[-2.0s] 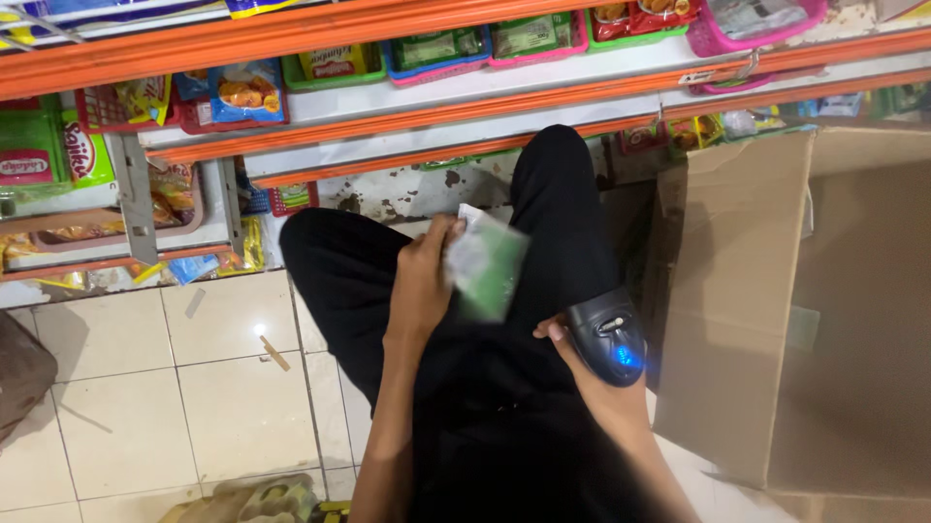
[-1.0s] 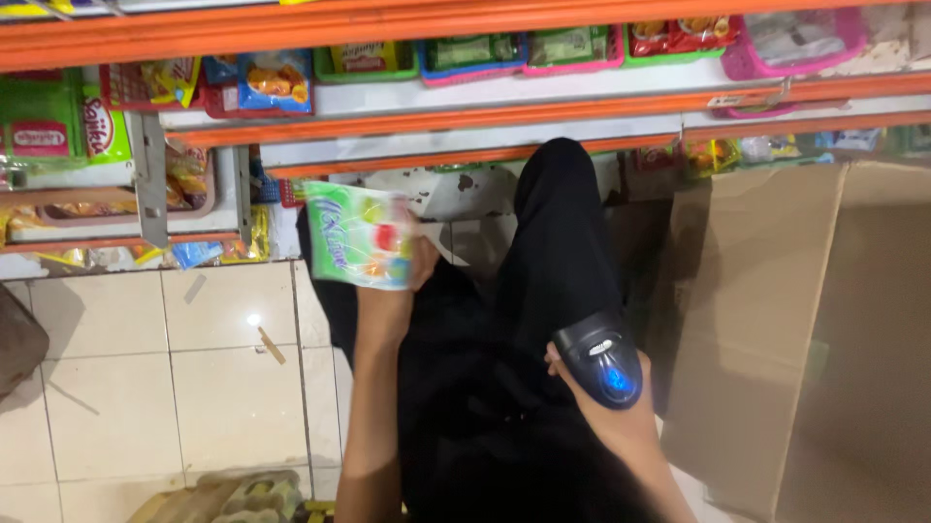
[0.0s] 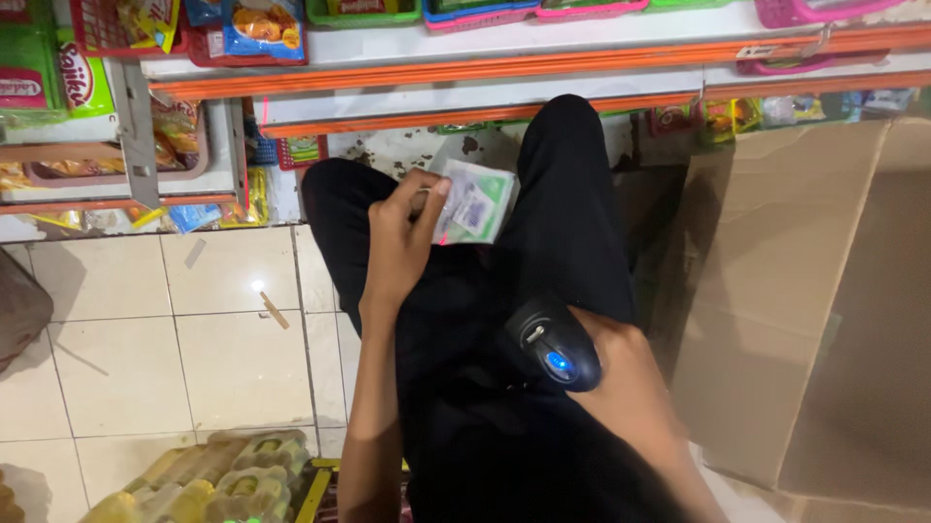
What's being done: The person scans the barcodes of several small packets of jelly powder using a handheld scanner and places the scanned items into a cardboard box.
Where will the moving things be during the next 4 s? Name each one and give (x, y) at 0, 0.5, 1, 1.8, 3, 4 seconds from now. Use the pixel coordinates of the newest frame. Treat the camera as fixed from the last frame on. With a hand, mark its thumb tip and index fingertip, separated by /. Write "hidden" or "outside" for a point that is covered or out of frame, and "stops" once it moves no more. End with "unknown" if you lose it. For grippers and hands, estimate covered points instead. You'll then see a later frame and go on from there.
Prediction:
black handheld barcode scanner: (553, 346) (545, 351) (624, 324) hidden hidden hidden
green Nutrijell packet: (473, 202) (477, 217) (521, 237) hidden hidden hidden
left hand: (446, 186)/(445, 195) (457, 202)/(457, 216) (507, 198)/(509, 220) unknown
right hand: (557, 354)/(550, 323) (549, 363)/(554, 342) (565, 318)/(592, 296) unknown

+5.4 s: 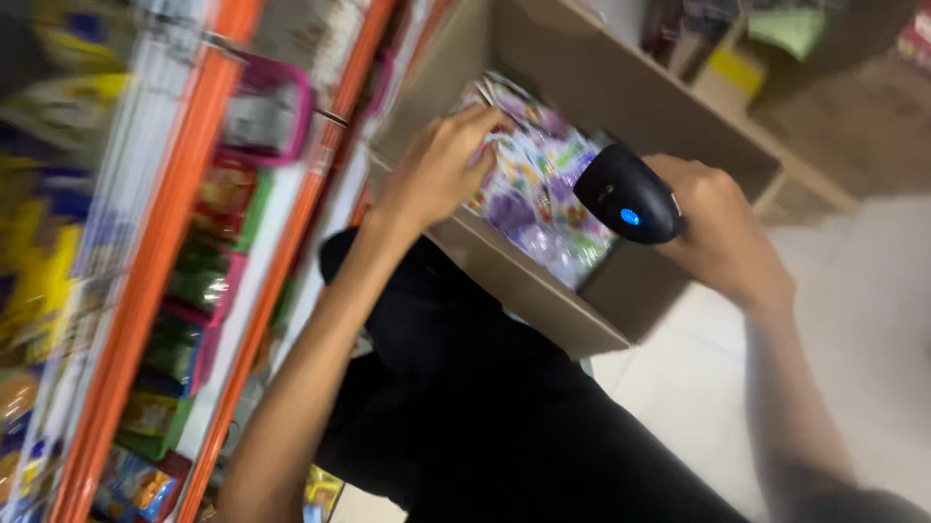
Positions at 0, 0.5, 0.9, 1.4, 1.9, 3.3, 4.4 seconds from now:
black handheld barcode scanner: (628, 195) (626, 195) (670, 204) (698, 200) (709, 210) (733, 203) (483, 245)
purple Nutrijell packet: hidden (628, 105) (628, 105) (628, 105) (628, 105) (608, 121) outside
left hand: (492, 150)/(503, 125) (504, 169)/(505, 156) (535, 124)/(543, 109) (589, 115)/(587, 99) (598, 129)/(597, 105) (583, 147)/(606, 109) (454, 336)/(468, 290)
right hand: (632, 220)/(623, 184) (645, 219)/(648, 188) (675, 206)/(696, 201) (690, 187)/(705, 187) (689, 207)/(711, 209) (704, 199)/(723, 209) (446, 291)/(450, 257)

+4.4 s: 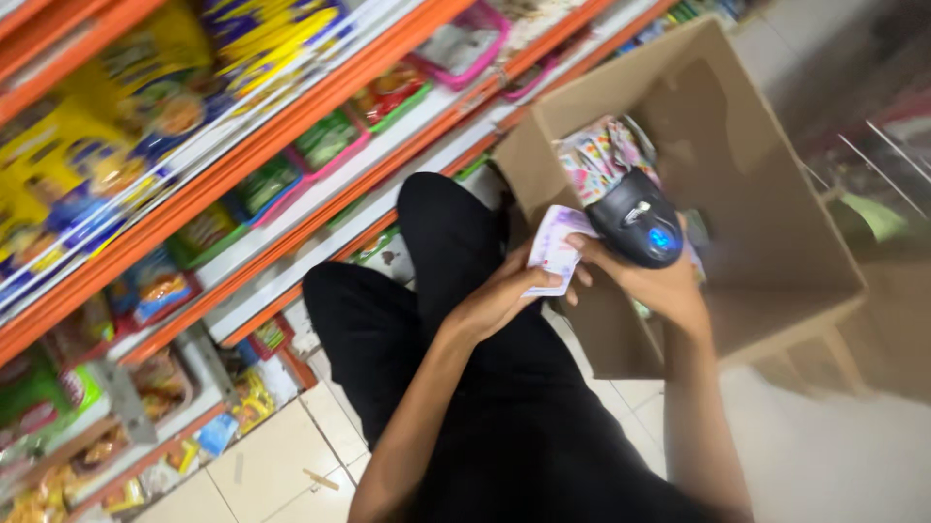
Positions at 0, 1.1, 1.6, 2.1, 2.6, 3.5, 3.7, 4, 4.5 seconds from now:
black handheld barcode scanner: (637, 221) (456, 331) (383, 347) (383, 286) (459, 245) (393, 241) (391, 231) (334, 188) outside
purple Nutrijell packet: (557, 250) (265, 317) outside (139, 502) (173, 381) (271, 308) (250, 313) (83, 334) outside
left hand: (562, 282)/(585, 256) (385, 313)/(341, 277) (319, 404)/(297, 344) (193, 408)/(204, 410) (297, 328)/(320, 341) (287, 303)/(305, 314) (279, 312)/(295, 318) (124, 336)/(108, 317) outside
right hand: (578, 242)/(597, 217) (437, 357)/(445, 359) (345, 375)/(325, 362) (358, 344)/(363, 318) (428, 282)/(424, 273) (372, 296)/(369, 250) (353, 290)/(350, 258) (297, 254)/(321, 231) outside

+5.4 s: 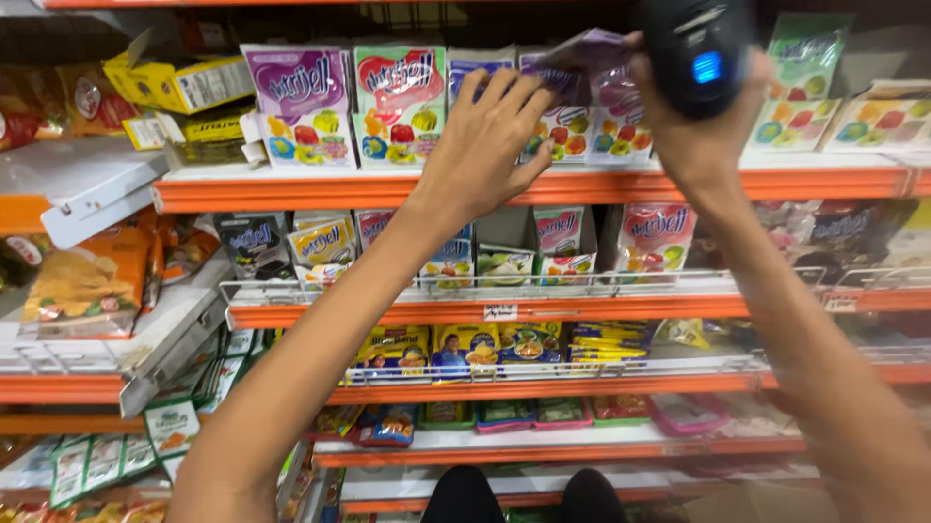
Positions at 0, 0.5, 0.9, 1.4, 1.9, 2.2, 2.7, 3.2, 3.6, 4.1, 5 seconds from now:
black handheld barcode scanner: (695, 51) (617, 63) (619, 60) (573, 78) (622, 85) (702, 395) outside outside outside outside outside
purple Nutrijell packet: (585, 55) (556, 79) (560, 81) (556, 79) (551, 77) (553, 72) hidden hidden hidden hidden hidden
left hand: (547, 141)/(546, 97) (558, 139)/(557, 102) (558, 136)/(547, 115) (557, 141)/(541, 127) (552, 134)/(539, 121) (547, 161)/(544, 143) outside outside outside outside outside
right hand: (638, 63)/(694, 29) (610, 93)/(616, 58) (608, 95)/(622, 66) (601, 100)/(589, 72) (623, 123)/(626, 74) (713, 402)/(714, 353) outside outside outside outside outside

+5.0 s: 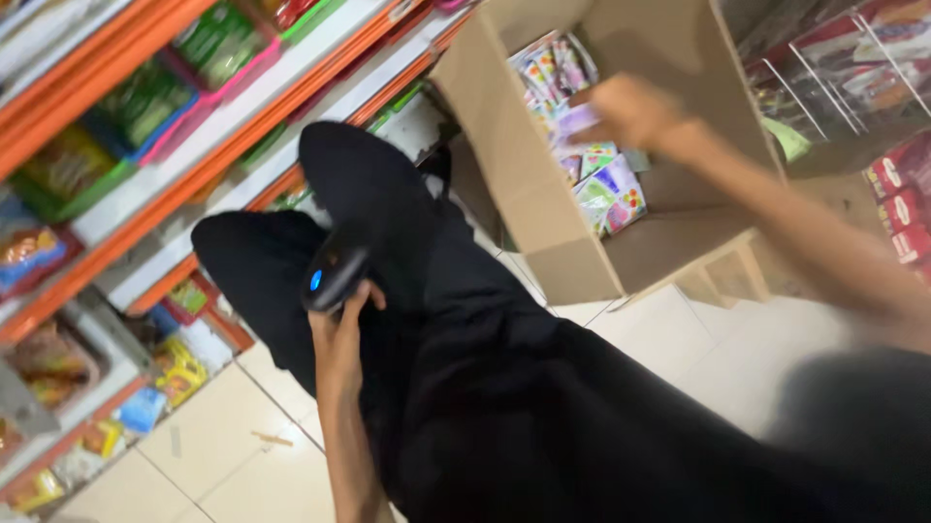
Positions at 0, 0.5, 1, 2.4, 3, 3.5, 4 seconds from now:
black handheld barcode scanner: (336, 273) (400, 273) (373, 217) (381, 328) (167, 305) (5, 288) hidden
purple Nutrijell packet: (576, 126) (630, 111) outside (398, 222) (258, 205) (75, 121) hidden
left hand: (363, 281)/(360, 276) (427, 292)/(434, 293) (402, 236)/(409, 223) (399, 346)/(374, 325) (247, 266)/(213, 268) (127, 237)/(93, 243) unknown
right hand: (578, 145)/(579, 115) (624, 119)/(643, 96) (430, 70)/(428, 2) (403, 215)/(409, 179) (295, 221)/(276, 186) (120, 152)/(96, 121) unknown

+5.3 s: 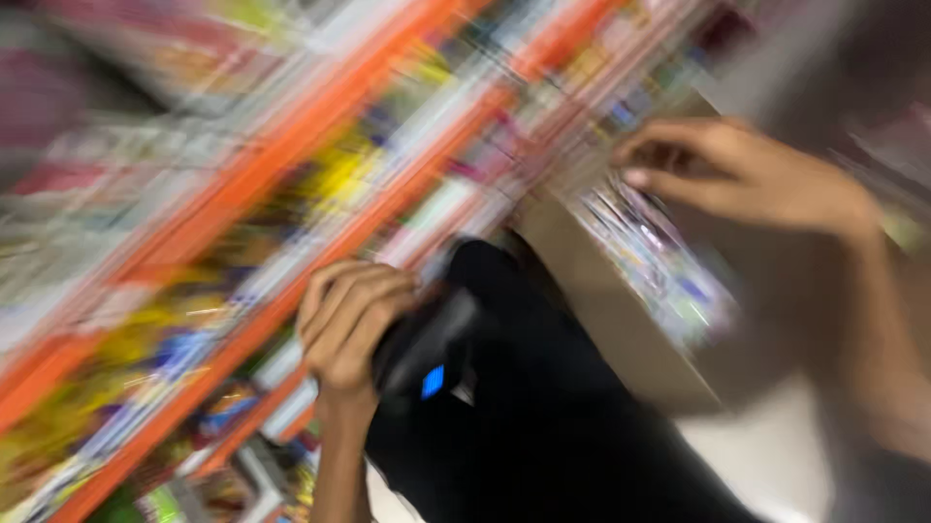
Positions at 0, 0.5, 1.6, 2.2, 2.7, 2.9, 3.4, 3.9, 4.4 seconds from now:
black handheld barcode scanner: (429, 349) (553, 368) (497, 378) (420, 430) (452, 407) (447, 407) (410, 418) (478, 410) (467, 409)
purple Nutrijell packet: hidden (583, 293) (601, 294) (493, 416) (496, 418) (511, 370) (496, 326) (487, 338) (497, 349)
left hand: (420, 302)/(409, 286) (560, 370)/(557, 352) (554, 379)/(530, 356) (467, 420)/(442, 408) (482, 418)/(451, 391) (471, 416)/(439, 390) (446, 406)/(437, 398) (475, 421)/(459, 409) (463, 427)/(451, 410)
right hand: (633, 189)/(624, 171) (596, 298)/(611, 296) (610, 305)/(611, 296) (509, 419)/(488, 360) (506, 403)/(506, 392) (529, 365)/(529, 357) (531, 303)/(528, 311) (507, 325)/(516, 327) (517, 335)/(526, 339)

